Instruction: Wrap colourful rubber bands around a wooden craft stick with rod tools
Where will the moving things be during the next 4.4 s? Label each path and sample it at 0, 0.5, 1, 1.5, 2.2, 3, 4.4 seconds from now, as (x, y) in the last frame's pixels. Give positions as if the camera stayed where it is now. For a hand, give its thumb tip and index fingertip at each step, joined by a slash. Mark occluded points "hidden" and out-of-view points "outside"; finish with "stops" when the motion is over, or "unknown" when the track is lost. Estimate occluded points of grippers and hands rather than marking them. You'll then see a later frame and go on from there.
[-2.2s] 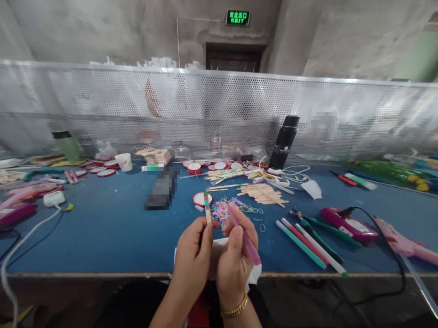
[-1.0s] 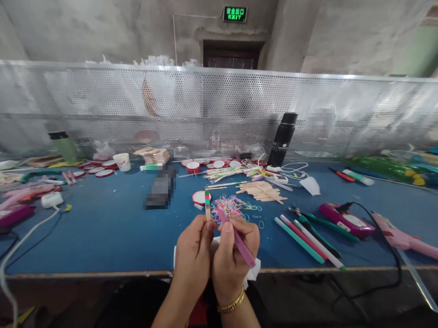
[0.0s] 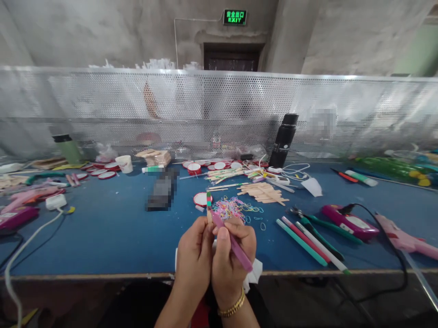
wooden craft stick with coloured stripes: (209, 210) (210, 210) (209, 211) (210, 210) (207, 211) (215, 214) (218, 216)
pink-purple marker pen: (232, 242) (231, 240) (231, 241) (230, 238) (236, 234) (240, 233) (241, 233)
right hand: (223, 229)/(222, 230) (223, 229)/(222, 231) (224, 229)/(222, 230) (223, 227)/(221, 228) (226, 221)/(223, 216) (220, 221)/(228, 221) (222, 222)/(229, 221)

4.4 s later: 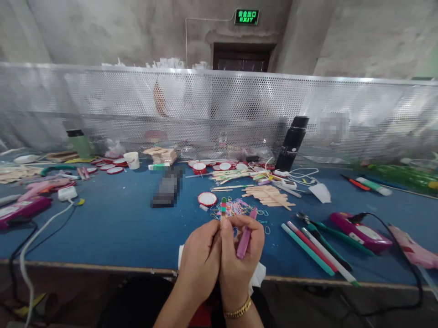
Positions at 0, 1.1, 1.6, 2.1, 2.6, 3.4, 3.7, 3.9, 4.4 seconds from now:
wooden craft stick with coloured stripes: (224, 216) (224, 215) (222, 215) (224, 216) (224, 216) (224, 217) (223, 216) (223, 216) (215, 212)
right hand: (227, 222)/(235, 221) (226, 221)/(235, 222) (226, 223)/(234, 222) (227, 223)/(236, 221) (227, 223)/(236, 222) (228, 223)/(238, 222) (227, 222)/(236, 221) (230, 223)/(236, 223) (242, 226)/(237, 221)

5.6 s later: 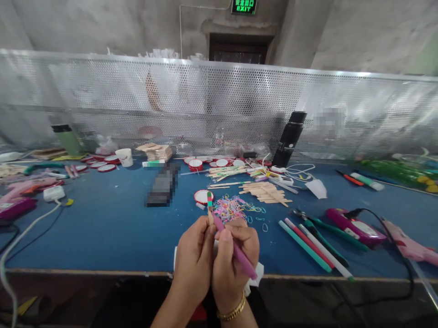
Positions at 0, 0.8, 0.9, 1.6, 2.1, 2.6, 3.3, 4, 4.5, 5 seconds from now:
pink-purple marker pen: (235, 247) (237, 248) (233, 246) (235, 237) (241, 240) (237, 245) (235, 246) (235, 244) (239, 245) (236, 247)
right hand: (229, 229)/(223, 237) (229, 229)/(224, 238) (227, 230)/(222, 240) (226, 225)/(227, 222) (236, 226)/(230, 226) (232, 228)/(227, 233) (230, 229)/(225, 235) (229, 228)/(224, 234) (233, 229)/(228, 236) (230, 231)/(225, 239)

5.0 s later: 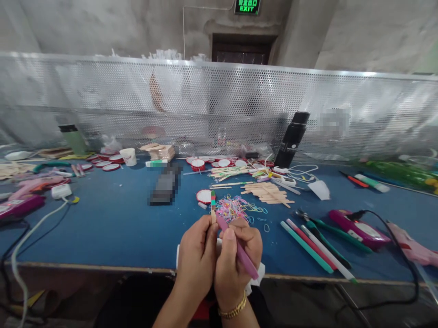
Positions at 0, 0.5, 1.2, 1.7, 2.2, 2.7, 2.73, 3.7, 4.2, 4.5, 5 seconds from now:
right hand: (231, 230)/(227, 238) (228, 230)/(224, 237) (227, 228)/(223, 235) (228, 228)/(223, 236) (228, 228)/(223, 235) (231, 228)/(226, 235) (232, 228)/(227, 235) (230, 229)/(226, 234) (230, 228)/(226, 235) (229, 228)/(225, 234) (227, 231)/(222, 228)

